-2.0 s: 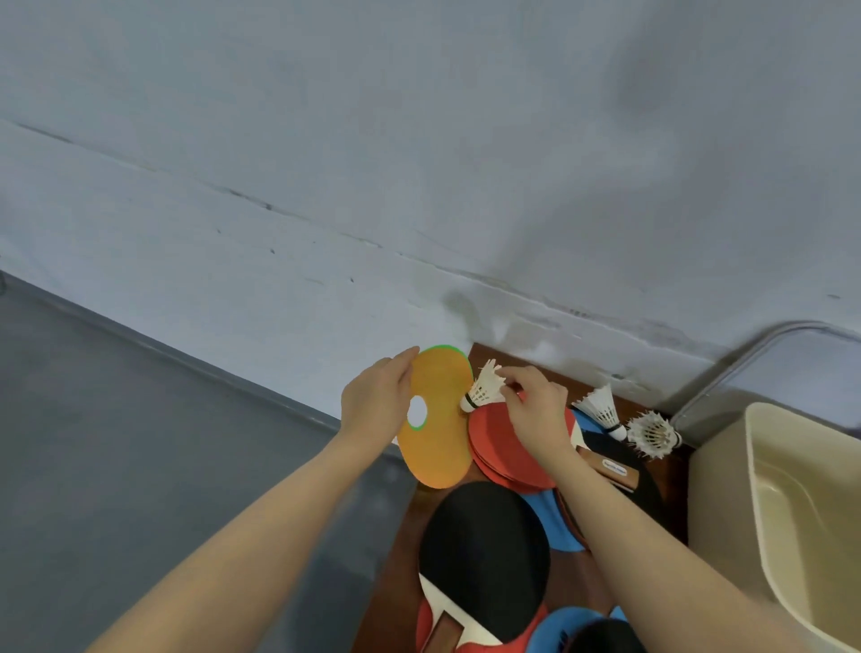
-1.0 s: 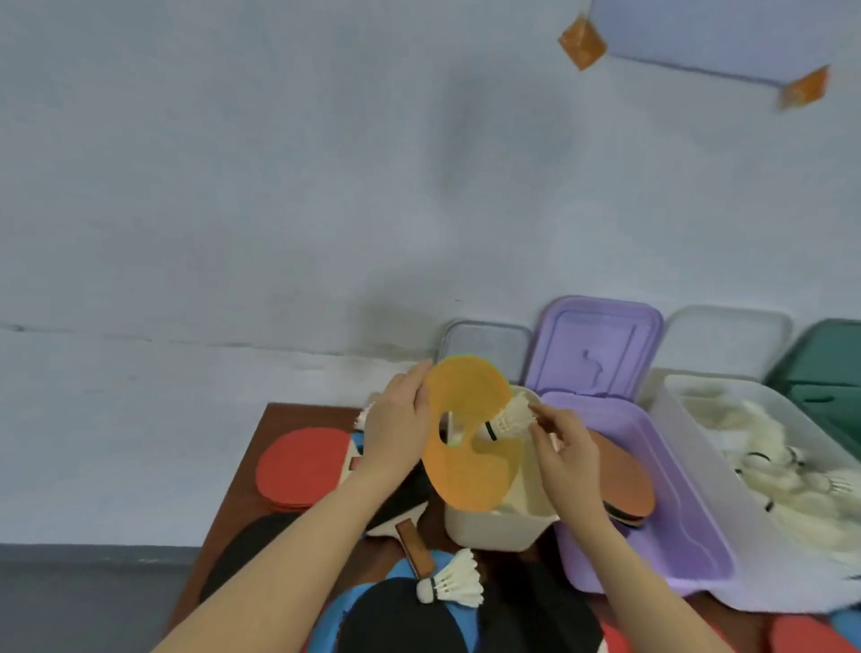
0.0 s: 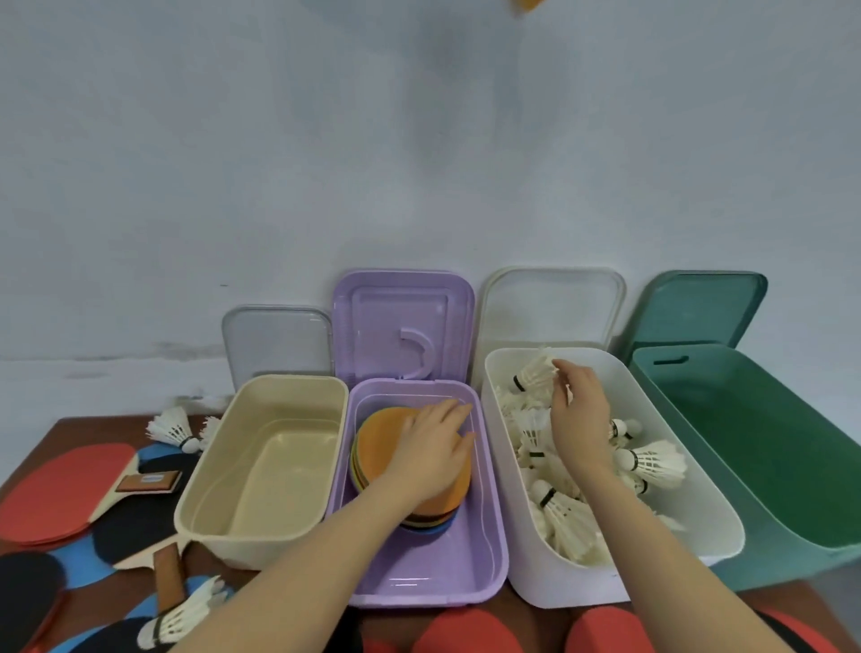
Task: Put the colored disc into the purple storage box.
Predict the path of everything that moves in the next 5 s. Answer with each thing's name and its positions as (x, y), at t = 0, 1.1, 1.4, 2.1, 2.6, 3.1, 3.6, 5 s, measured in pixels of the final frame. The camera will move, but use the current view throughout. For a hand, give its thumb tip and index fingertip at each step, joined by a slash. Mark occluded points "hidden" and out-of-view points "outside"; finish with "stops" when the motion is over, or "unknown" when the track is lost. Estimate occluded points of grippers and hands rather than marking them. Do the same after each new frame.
white shuttlecock: (186, 615) (186, 615) (186, 615) (171, 616) (83, 509) (133, 405) (126, 409) (430, 371)
white shuttlecock: (174, 429) (174, 429) (174, 429) (174, 429) (174, 429) (174, 429) (156, 421) (468, 426)
white shuttlecock: (211, 432) (211, 432) (211, 432) (211, 432) (211, 432) (207, 435) (196, 429) (519, 411)
left hand: (467, 430)/(470, 397) (264, 504)/(273, 463) (132, 568)/(154, 531) (155, 649)/(179, 572) (62, 530)/(62, 470) (123, 413)/(124, 410) (118, 413)/(121, 412) (434, 386)/(441, 393)
right hand: (557, 379)/(553, 361) (343, 481)/(337, 465) (205, 556)/(206, 537) (170, 630)/(155, 614) (83, 523)/(72, 504) (179, 433)/(200, 417) (181, 433)/(200, 409) (523, 431)/(535, 408)

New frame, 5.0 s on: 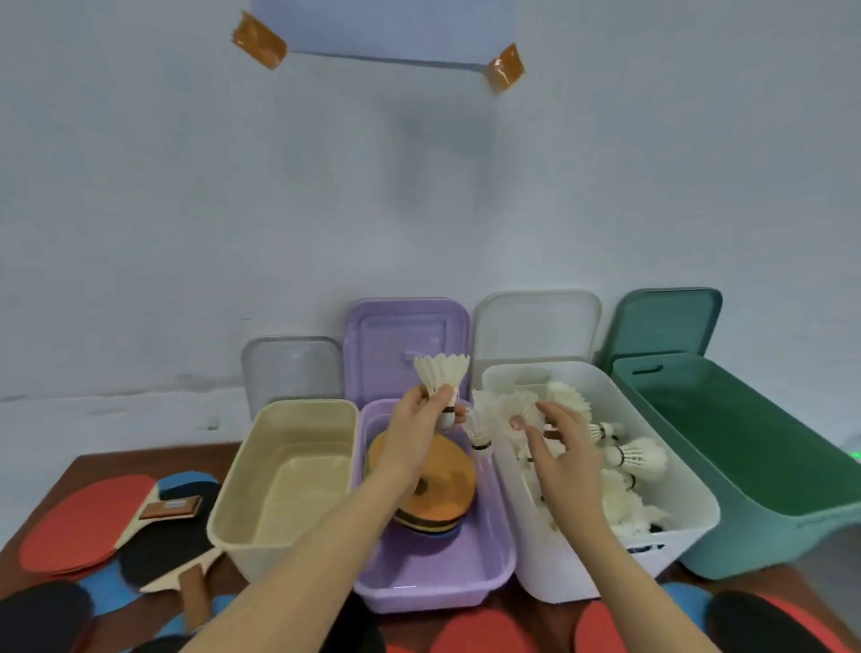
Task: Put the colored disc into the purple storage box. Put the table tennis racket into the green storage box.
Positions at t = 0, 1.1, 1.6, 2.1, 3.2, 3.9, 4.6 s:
red table tennis racket: (596, 630) (596, 630) (596, 630) (596, 630) (596, 630) outside outside
black table tennis racket: (760, 625) (760, 625) (760, 625) (760, 625) (760, 625) outside outside
left hand: (447, 389)/(453, 395) (543, 377)/(537, 364) (549, 403)/(530, 381) (546, 407)/(530, 380) outside/(615, 640) outside outside
right hand: (525, 424)/(534, 404) (585, 398)/(574, 375) (576, 407)/(569, 392) (601, 418)/(592, 397) outside/(710, 641) outside/(787, 635) outside

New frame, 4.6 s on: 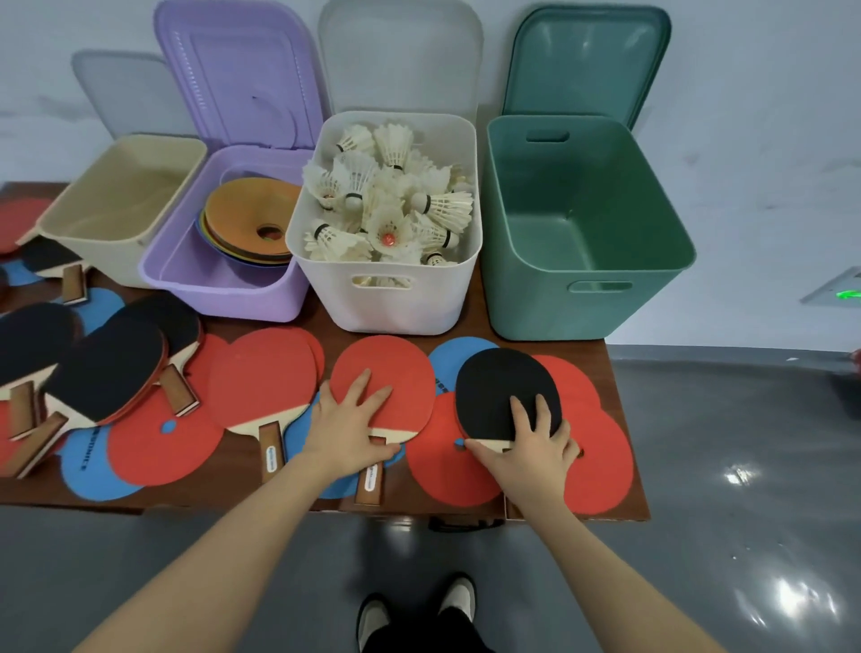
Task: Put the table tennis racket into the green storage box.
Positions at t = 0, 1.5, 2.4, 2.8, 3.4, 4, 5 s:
red table tennis racket: (382, 394) (384, 285) (477, 103) (521, 116) (558, 192) (547, 241) (547, 241)
black table tennis racket: (507, 404) (523, 328) (550, 191) (537, 249) (537, 249) (537, 249) hidden
left hand: (401, 447)/(388, 383) (409, 365)/(364, 285) (518, 146)/(483, 82) (557, 164)/(525, 103) (578, 225)/(552, 182) (510, 180)/(507, 143) (219, 377)/(219, 344)
right hand: (463, 439)/(515, 396) (471, 380)/(534, 317) (525, 227)/(545, 185) (587, 130)/(585, 101) (604, 180)/(595, 175) (554, 202)/(553, 184) (262, 391)/(298, 345)

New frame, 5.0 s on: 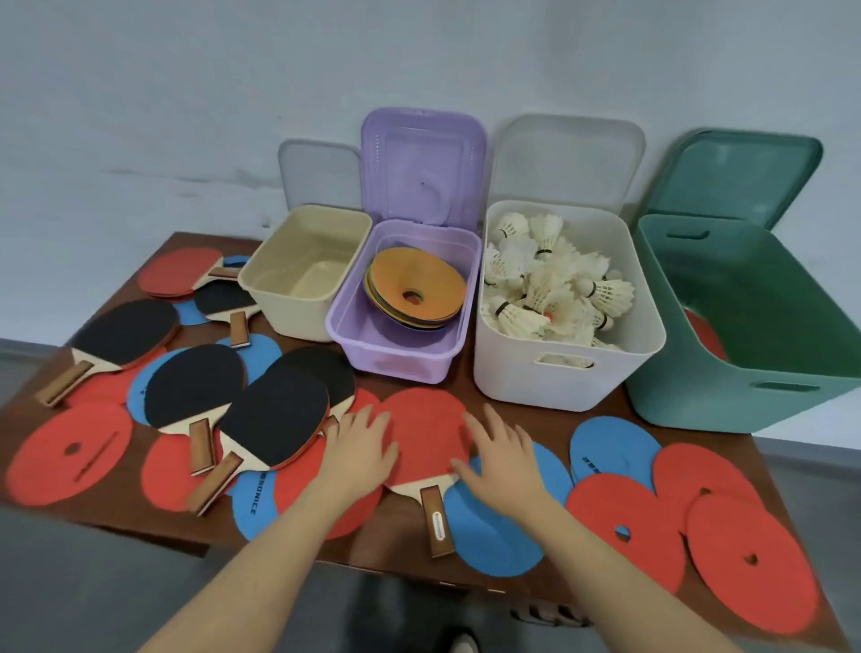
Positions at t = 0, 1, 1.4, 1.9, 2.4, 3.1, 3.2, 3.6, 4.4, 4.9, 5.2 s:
red table tennis racket: (422, 442) (410, 444) (382, 438) (394, 443) (442, 445) (643, 335) (657, 311) (721, 264) (680, 348) stops
black table tennis racket: (273, 420) (273, 420) (294, 420) (300, 421) (301, 414) (492, 308) (515, 283) (596, 215) (672, 199) (754, 259) (728, 317)
left hand: (397, 435)/(391, 402) (340, 437)/(349, 401) (286, 461)/(268, 396) (290, 459)/(282, 405) (308, 470)/(290, 417) (545, 389)/(493, 316) (568, 354)/(514, 287) (642, 266)/(595, 214) (716, 239)/(675, 195) (799, 289)/(746, 254) (749, 316)/(712, 275)
right hand: (452, 456)/(464, 411) (358, 487)/(408, 444) (322, 471)/(379, 433) (327, 479)/(386, 442) (383, 506)/(434, 448) (620, 423)/(660, 358) (637, 391)/(676, 331) (702, 312)/(751, 258) (748, 254)/(737, 238) (818, 275)/(781, 259) (780, 299)/(763, 277)

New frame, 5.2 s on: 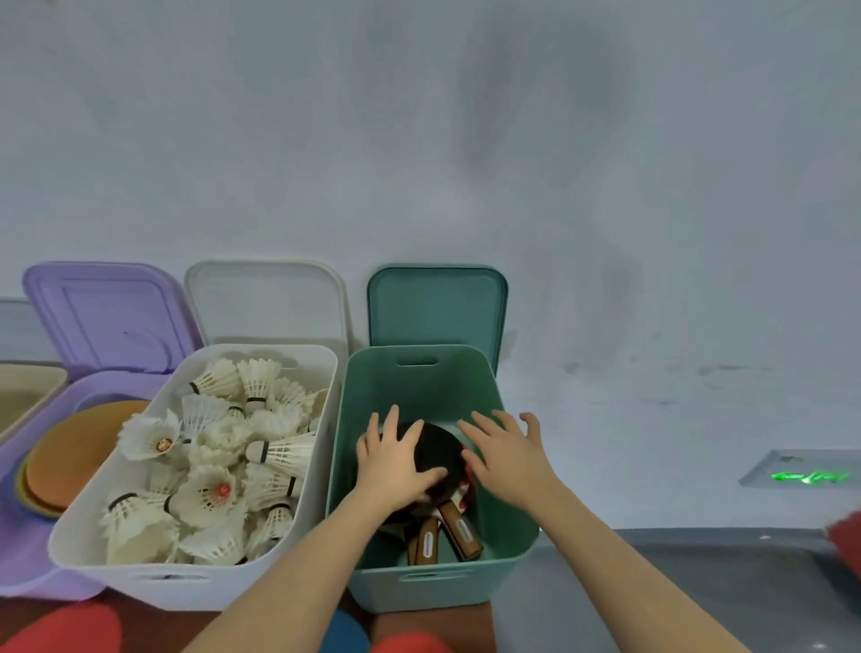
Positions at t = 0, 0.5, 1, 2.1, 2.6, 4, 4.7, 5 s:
black table tennis racket: (430, 464) (395, 480) stops
left hand: (446, 464)/(420, 413) (350, 448)/(345, 411) (104, 572)/(135, 534) outside outside outside outside outside
right hand: (466, 444)/(460, 414) (400, 469)/(397, 440) (203, 560)/(225, 524) outside outside outside outside outside

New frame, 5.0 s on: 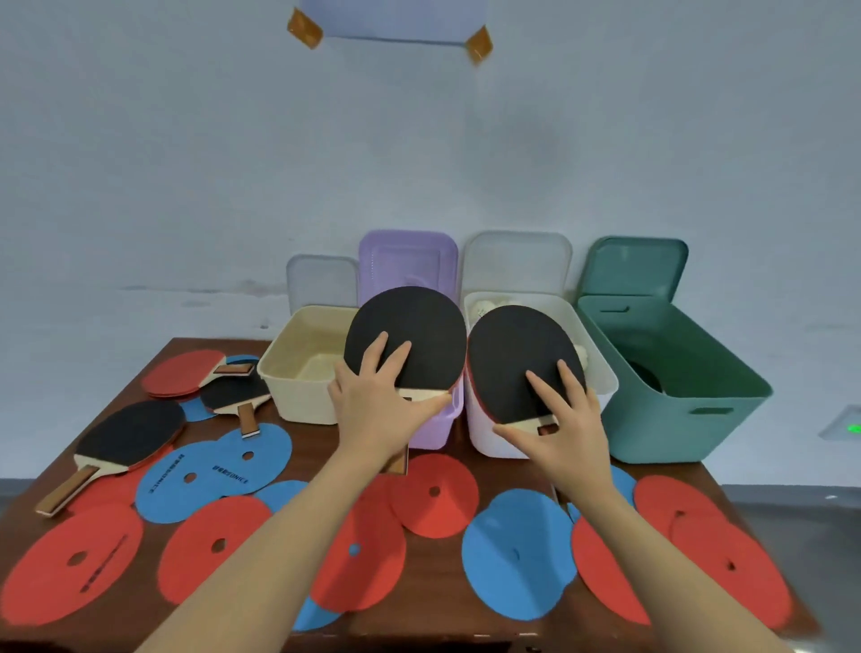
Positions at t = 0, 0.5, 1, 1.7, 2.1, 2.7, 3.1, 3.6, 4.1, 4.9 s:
black table tennis racket: (405, 346) (481, 290) (555, 274) (642, 301) (654, 340) (643, 364) (643, 364) (643, 364) hidden hidden
black table tennis racket: (525, 369) (578, 305) (652, 292) (674, 352) hidden hidden hidden hidden hidden hidden
left hand: (448, 392)/(407, 341) (513, 321)/(480, 285) (585, 302)/(551, 270) (670, 331)/(632, 297) (676, 363)/(638, 332) (633, 342)/(621, 317) (562, 357)/(538, 344) (421, 392)/(409, 382) (351, 347)/(340, 329) (170, 344)/(173, 327)
right hand: (499, 425)/(526, 374) (554, 348)/(579, 313) (630, 326)/(649, 297) (686, 314)/(673, 300) (684, 339)/(668, 326) (666, 345)/(650, 331) (598, 357)/(584, 344) (480, 386)/(467, 373) (413, 349)/(404, 344) (222, 338)/(222, 325)

